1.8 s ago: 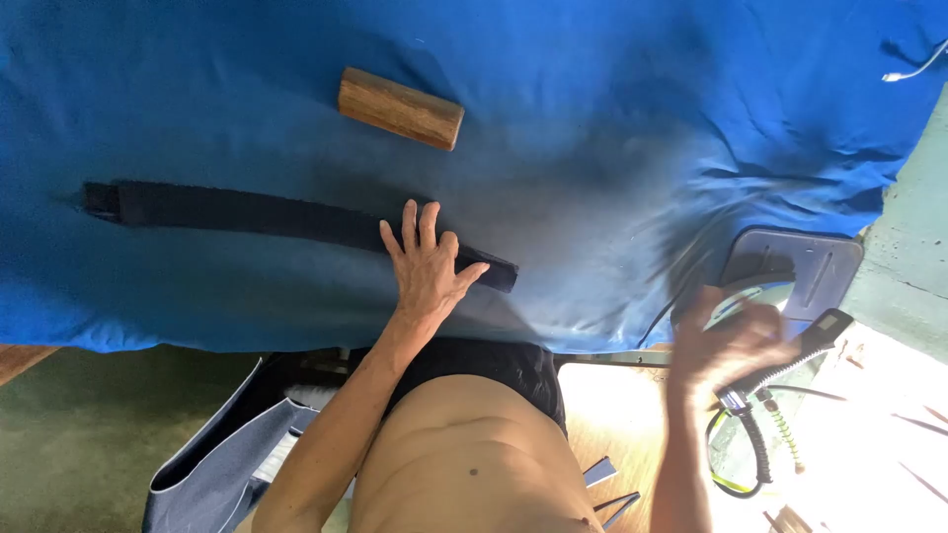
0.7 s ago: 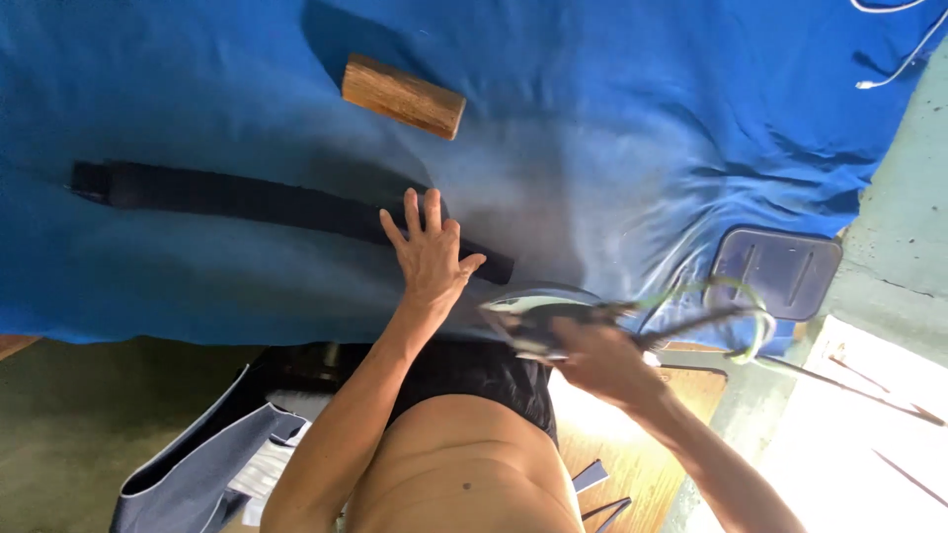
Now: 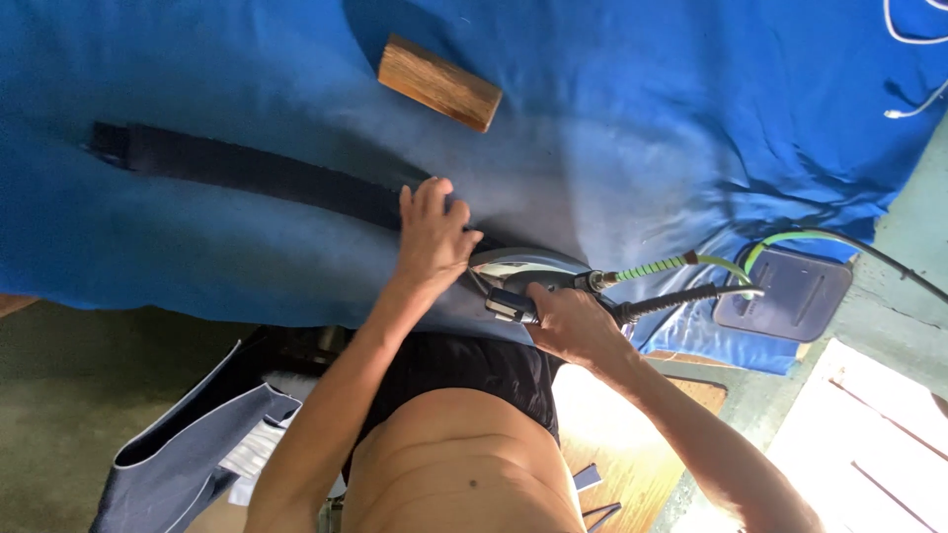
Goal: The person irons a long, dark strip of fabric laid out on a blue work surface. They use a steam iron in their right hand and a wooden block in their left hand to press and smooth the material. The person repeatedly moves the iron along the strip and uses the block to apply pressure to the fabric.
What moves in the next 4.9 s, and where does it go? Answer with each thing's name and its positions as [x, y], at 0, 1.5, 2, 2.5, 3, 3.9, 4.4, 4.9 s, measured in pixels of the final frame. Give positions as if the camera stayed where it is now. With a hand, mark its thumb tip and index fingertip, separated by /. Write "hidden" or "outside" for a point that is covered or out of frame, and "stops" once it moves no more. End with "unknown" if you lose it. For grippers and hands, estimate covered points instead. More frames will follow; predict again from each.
steam iron: [536, 284] [479, 251] [451, 239] [459, 266] [432, 232] [412, 229] [389, 213] [398, 197]
wooden block: [438, 84] [438, 84] [438, 84] [438, 84] [438, 84] [438, 84] [438, 84] [458, 86]
long dark fabric strip: [318, 185] [317, 183] [306, 180] [312, 180] [295, 176] [287, 174] [320, 189] [320, 189]
left hand: [485, 228]/[460, 220] [406, 201]/[383, 207] [376, 186]/[351, 198] [371, 192]/[359, 199] [354, 183]/[330, 193] [350, 188]/[316, 187] [368, 111]/[355, 85] [445, 106]/[470, 54]
right hand: [524, 325]/[534, 308] [479, 296]/[493, 277] [455, 287]/[466, 268] [476, 321]/[474, 295] [433, 274]/[452, 255] [417, 276]/[429, 256] [358, 256]/[413, 235] [365, 215]/[420, 215]

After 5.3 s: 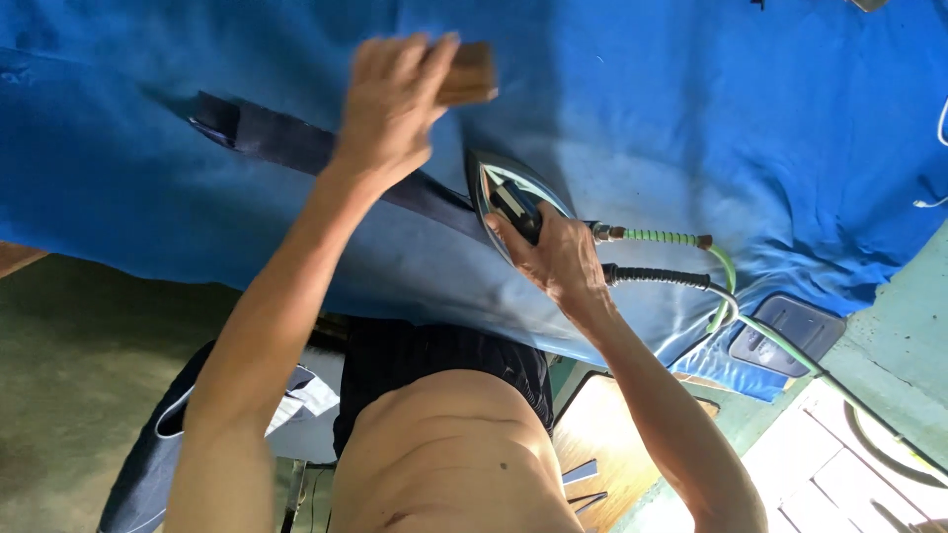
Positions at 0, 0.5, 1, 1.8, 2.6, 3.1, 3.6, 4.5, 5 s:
steam iron: [518, 207] [562, 201] [712, 291] [619, 349] [612, 351] [610, 342] [602, 310] [608, 329] [609, 316]
wooden block: [441, 74] [496, 267] [504, 241] [504, 241] [504, 241] [504, 241] [518, 243] [501, 227] [501, 227]
long dark fabric strip: [400, 188] [400, 188] [397, 182] [420, 198] [432, 204] [423, 202] [436, 203] [436, 207] [412, 194]
left hand: [440, 101]/[451, 39] [481, 278]/[521, 258] [561, 290]/[577, 282] [594, 292]/[590, 283] [598, 288]/[586, 285] [577, 296]/[582, 280] [556, 257]/[554, 222] [566, 267]/[563, 267] [549, 255]/[554, 260]
right hand: [492, 218]/[533, 239] [525, 204]/[565, 234] [709, 280]/[704, 304] [582, 379]/[603, 370] [584, 382]/[597, 368] [584, 370]/[596, 353] [575, 355]/[602, 341] [589, 380]/[616, 360] [584, 364]/[610, 348]

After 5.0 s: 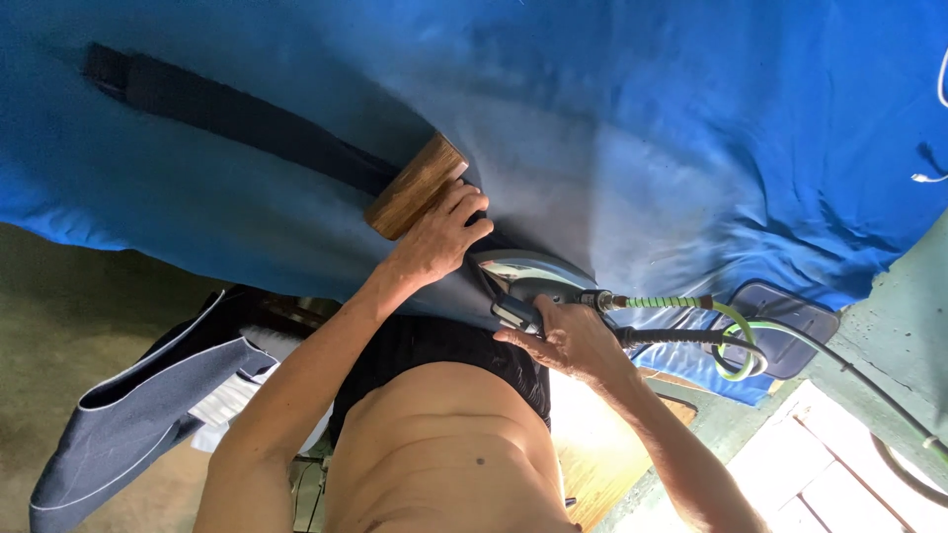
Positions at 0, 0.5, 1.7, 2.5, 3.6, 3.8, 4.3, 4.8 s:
steam iron: [536, 289] [521, 255] [628, 298] [402, 241] [404, 209] [393, 197] [398, 239] [368, 176]
wooden block: [416, 187] [422, 177] [519, 225] [518, 84] stops
long dark fabric strip: [318, 150] [324, 153] [324, 153] [352, 170] [327, 149] [320, 150] [320, 155] [287, 138]
left hand: [478, 222]/[483, 228] [449, 183]/[418, 141] [517, 242]/[561, 230] [359, 165]/[345, 143] [344, 153]/[304, 129] [313, 149]/[290, 134] [299, 130]/[277, 135] [289, 131]/[254, 118]
right hand: [503, 340]/[539, 326] [485, 287]/[531, 289] [643, 276]/[642, 321] [368, 294]/[400, 275] [385, 267]/[412, 246] [381, 252]/[406, 233] [401, 293]/[404, 271] [352, 230]/[387, 210]

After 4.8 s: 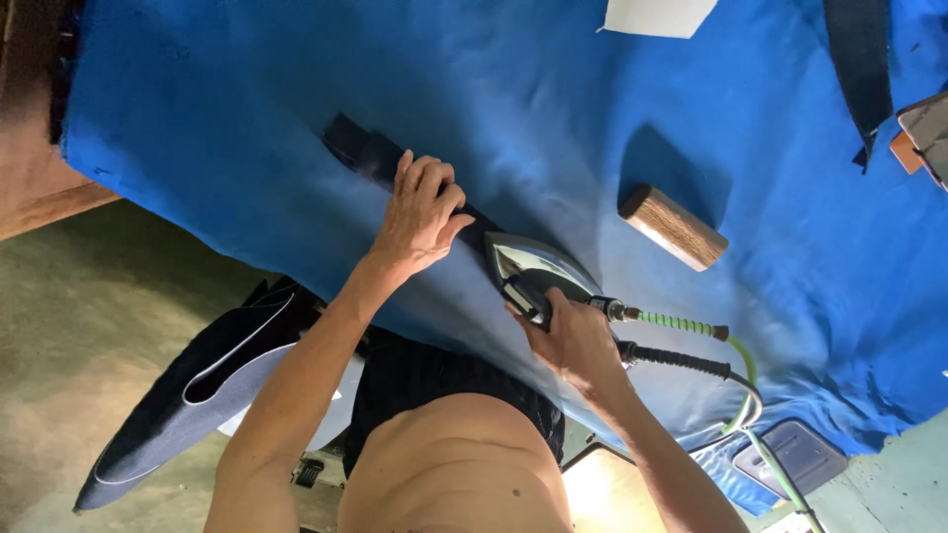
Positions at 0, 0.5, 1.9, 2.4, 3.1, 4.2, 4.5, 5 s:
steam iron: [541, 281] [535, 300] hidden hidden [489, 249] [529, 280] [539, 304] [586, 260]
wooden block: [674, 228] [674, 228] [674, 228] [674, 228] [674, 228] [497, 49] [366, 186] [507, 312]
left hand: [471, 216]/[453, 205] [468, 210]/[442, 209] [901, 154]/outside [945, 137]/outside [947, 145]/outside [491, 94]/[516, 15] [379, 213]/[363, 159] [505, 322]/[549, 316]
right hand: [517, 326]/[548, 314] [519, 360]/[536, 336] unknown

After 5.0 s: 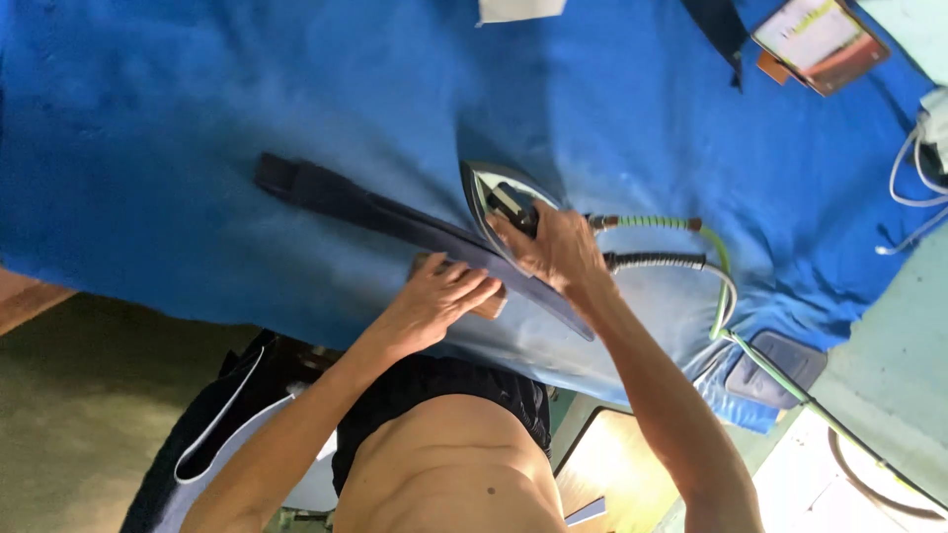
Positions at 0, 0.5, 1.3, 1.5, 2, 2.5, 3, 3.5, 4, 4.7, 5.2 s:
steam iron: [514, 213] [617, 211] [431, 286] [435, 271] [444, 265] [443, 262] [430, 257] [404, 241] [401, 242] [379, 234] [379, 233]
wooden block: [462, 287] [498, 248] [444, 115] stops
long dark fabric strip: [430, 232] [430, 232] [426, 233] [402, 222] [407, 219] [396, 214] [387, 213] [370, 204] [353, 200] [352, 198] [343, 196]
left hand: [462, 295]/[497, 275] [488, 258]/[530, 243] [375, 211]/[364, 193] [367, 201]/[355, 193] [377, 201]/[355, 197] [362, 189]/[340, 195] [353, 183]/[338, 199] [346, 191]/[324, 194] [326, 175]/[310, 176] [319, 190]/[297, 190] [309, 174]/[289, 185]
right hand: [482, 224]/[525, 235] [609, 191]/[627, 224] [415, 332]/[438, 305] [429, 330]/[436, 298] [434, 321]/[448, 299] [431, 318]/[443, 302] [418, 309]/[435, 297] [386, 291]/[415, 276] [389, 293]/[418, 278] [362, 287]/[395, 272] [363, 281]/[395, 271]

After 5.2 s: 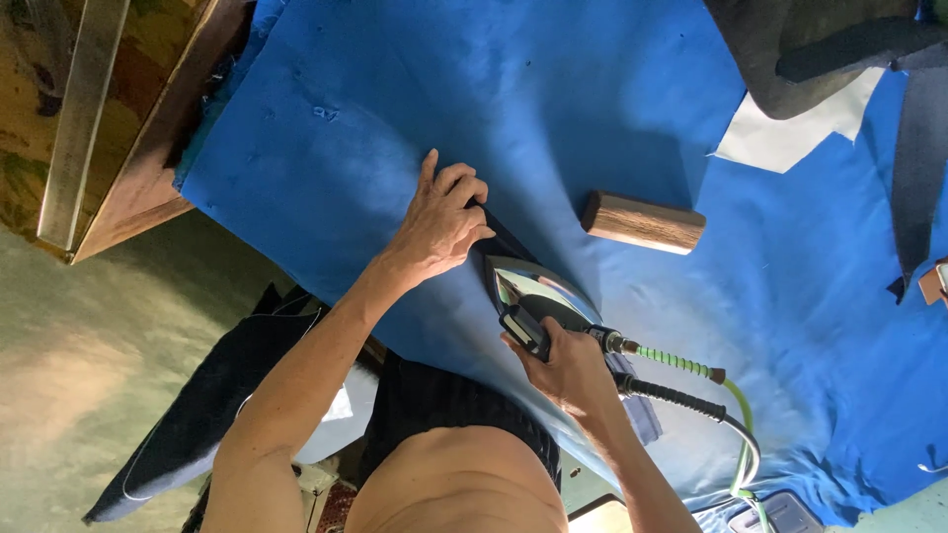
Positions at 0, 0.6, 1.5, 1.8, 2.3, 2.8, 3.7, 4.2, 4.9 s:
steam iron: [539, 305] [537, 304] [526, 324] [524, 289] [527, 287] [525, 284] [518, 275] [513, 280] [526, 245]
long dark fabric strip: [510, 247] [510, 247] [529, 267] [502, 237] [498, 231] [496, 228] [488, 219] [491, 222] [615, 357]
left hand: [499, 223]/[476, 226] [500, 218]/[475, 221] [495, 216]/[465, 201] [494, 214]/[468, 203] [484, 230]/[479, 217] [489, 219]/[472, 216] [489, 198]/[470, 199] [481, 204]/[471, 202] [590, 255]/[653, 207]
right hand: [511, 345]/[538, 344] [509, 344]/[538, 342] [508, 382]/[517, 355] [497, 340]/[525, 321] [500, 328]/[526, 320] [499, 328]/[527, 320] [478, 327]/[519, 309] [468, 334]/[509, 310] [469, 257]/[519, 260]

